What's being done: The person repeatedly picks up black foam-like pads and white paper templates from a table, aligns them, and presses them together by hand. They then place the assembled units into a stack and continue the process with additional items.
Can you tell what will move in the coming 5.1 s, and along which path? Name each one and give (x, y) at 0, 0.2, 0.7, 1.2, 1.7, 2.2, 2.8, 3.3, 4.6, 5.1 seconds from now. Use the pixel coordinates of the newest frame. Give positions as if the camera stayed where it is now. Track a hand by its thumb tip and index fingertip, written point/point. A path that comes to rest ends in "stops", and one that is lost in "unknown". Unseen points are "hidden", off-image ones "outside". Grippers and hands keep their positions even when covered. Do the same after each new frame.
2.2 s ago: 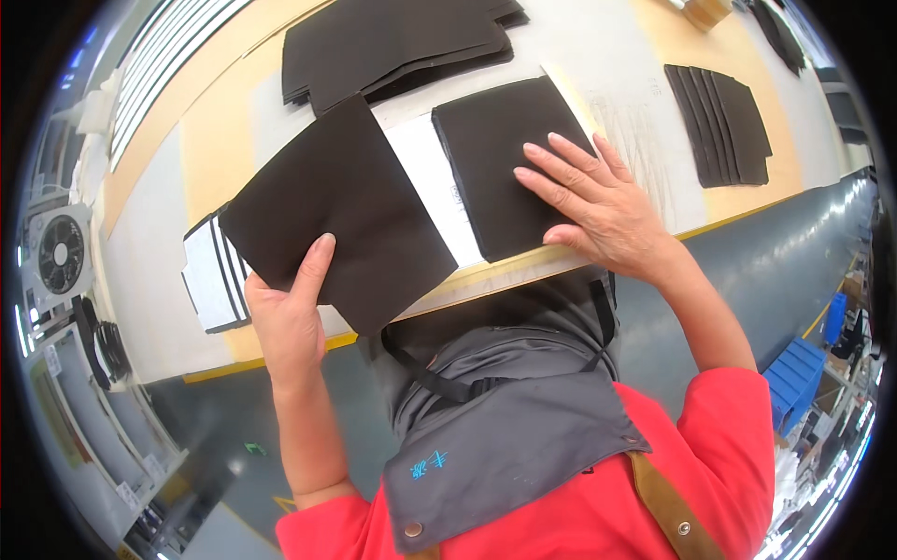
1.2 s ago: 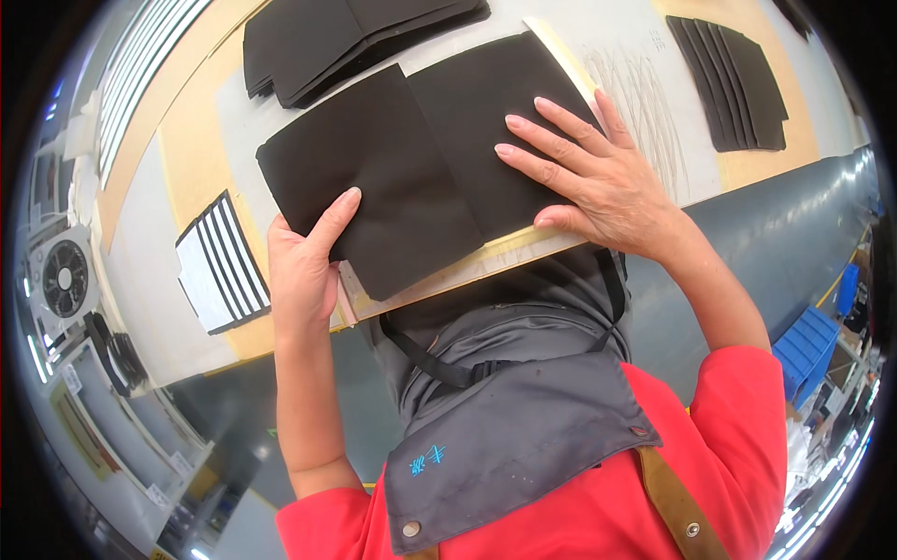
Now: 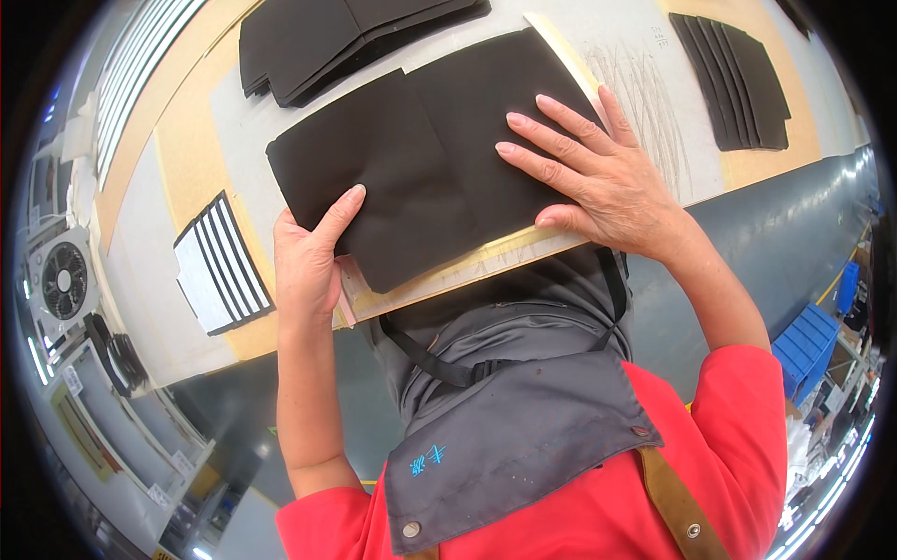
black notched pad (first half): (376, 176) (375, 178) (378, 179) (379, 179) (377, 178) (379, 178) (378, 181) (374, 184) (383, 181) (394, 173)
left hand: (356, 190)/(352, 177) (356, 190)/(355, 179) (357, 190)/(350, 178) (357, 188)/(351, 176) (357, 187)/(350, 176) (358, 187)/(350, 175) (364, 189)/(360, 174) (368, 188)/(361, 169) (348, 212)/(341, 174) (352, 204)/(332, 185)

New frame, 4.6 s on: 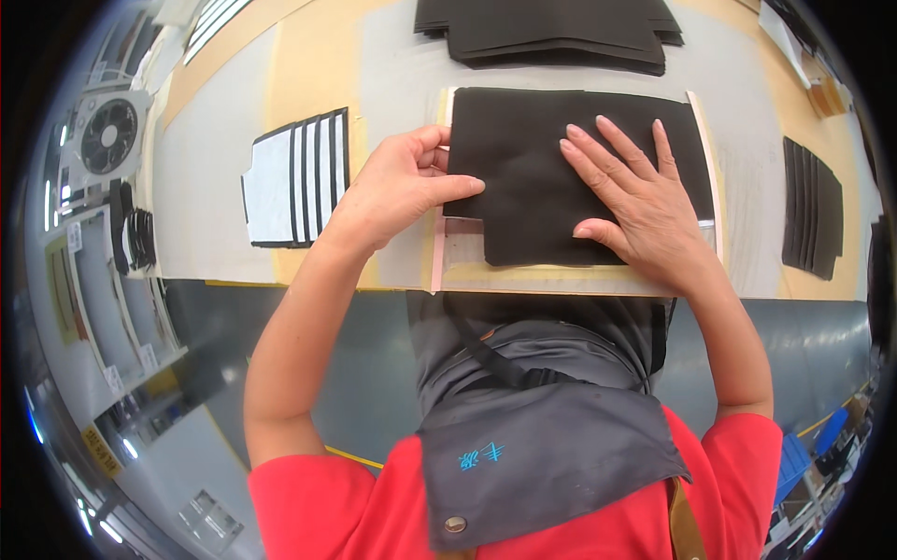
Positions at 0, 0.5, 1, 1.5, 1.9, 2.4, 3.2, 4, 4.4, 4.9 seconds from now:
left hand: (478, 184)/(474, 146) (475, 177)/(458, 152) (478, 175)/(459, 148) (478, 175)/(459, 148) (480, 175)/(460, 145) (478, 181)/(469, 139) (483, 195)/(514, 162) (511, 185)/(538, 149) (545, 179)/(565, 136) (551, 186)/(578, 142)

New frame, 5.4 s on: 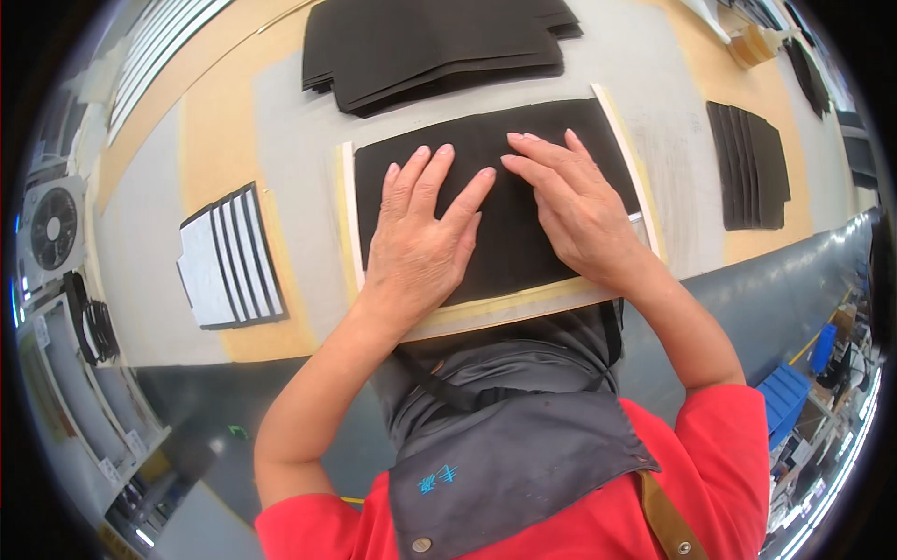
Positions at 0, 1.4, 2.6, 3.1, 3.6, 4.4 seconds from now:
left hand: (463, 217)/(488, 171) (480, 197)/(486, 152) (463, 190)/(486, 146) (472, 193)/(487, 147) (495, 295)/(505, 278) (493, 294)/(502, 281)
right hand: (547, 194)/(513, 160) (552, 185)/(529, 166) (539, 260)/(497, 234) (553, 281)/(509, 259) (571, 273)/(529, 242) (568, 283)/(541, 269)

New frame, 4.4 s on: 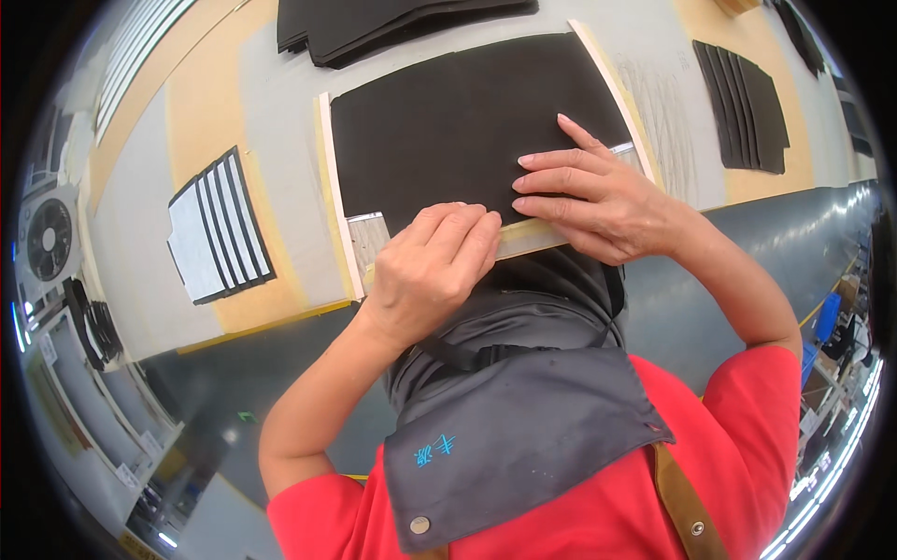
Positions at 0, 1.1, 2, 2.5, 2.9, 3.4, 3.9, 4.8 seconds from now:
left hand: (479, 235)/(486, 219) (475, 224)/(477, 214) (475, 230)/(489, 219) (475, 256)/(481, 219) (467, 271)/(476, 228) (479, 268)/(468, 207) (491, 273)/(494, 213) (514, 287)/(511, 209)
right hand: (557, 220)/(527, 206) (554, 233)/(522, 218) (555, 233)/(524, 217) (549, 253)/(504, 216) (549, 247)/(505, 214) (556, 244)/(512, 213) (557, 230)/(513, 195) (480, 169)/(448, 102)

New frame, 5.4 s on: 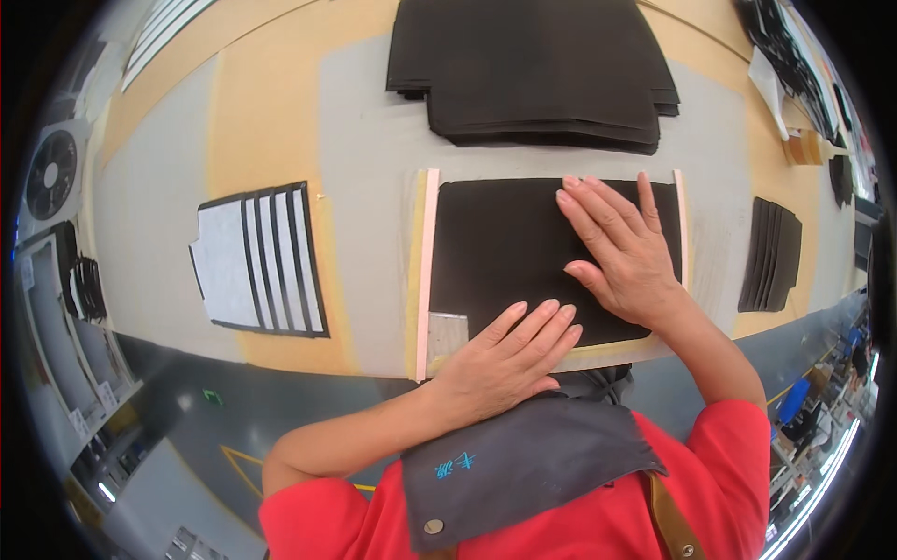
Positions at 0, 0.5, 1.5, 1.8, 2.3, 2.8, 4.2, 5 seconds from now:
black notched pad (first half): (498, 256) (499, 251) (486, 229) (488, 226) (486, 239) (493, 242) (491, 236) (502, 224)
black notched pad (second half): (621, 258) (619, 253) (613, 240) (616, 237) (618, 248) (626, 256) (620, 245) (617, 220)
left hand: (552, 386)/(572, 328) (553, 334)/(557, 272) (557, 357)/(575, 306) (559, 362)/(576, 310) (550, 375)/(570, 320) (529, 311)/(551, 254) (600, 338)/(621, 259) (555, 279)/(540, 196)
right hand: (567, 265)/(562, 196) (581, 242)/(567, 186) (560, 216)/(553, 162) (560, 215)/(553, 160) (559, 253)/(541, 196) (681, 225)/(686, 163) (663, 202)/(665, 170) (645, 167)/(664, 159)

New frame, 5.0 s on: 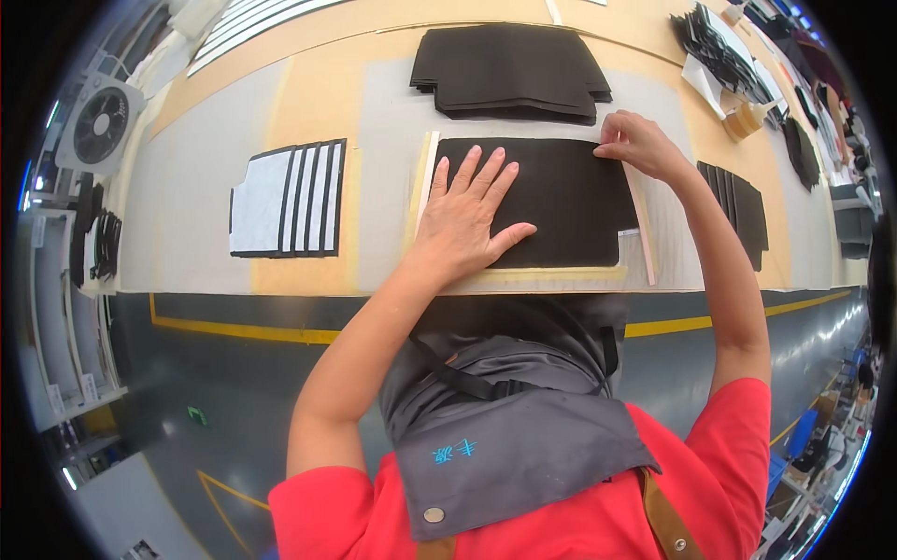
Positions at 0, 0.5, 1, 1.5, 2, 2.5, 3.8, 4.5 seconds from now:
black notched pad (first half): (486, 200) (489, 192) (479, 103) (473, 71) stops
black notched pad (second half): (583, 202) (587, 192) (598, 113) (561, 75) stops
black notched pad: (751, 220) (751, 220) (751, 220) (751, 220) (751, 220) (766, 214) (568, 200) (562, 202)
left hand: (529, 230)/(512, 164) (522, 210)/(498, 142) (458, 96)/(450, 79) (553, 90)/(563, 33) (713, 556)/(751, 545) (585, 325)/(599, 330) (565, 232)/(579, 202) (573, 236)/(588, 205)
right hand: (596, 149)/(612, 143) (603, 169)/(603, 163) (632, 80)/(623, 78) (666, 89)/(675, 68) (759, 211)/(765, 209) (781, 221)/(784, 226) (623, 203)/(627, 181) (620, 236)/(617, 217)

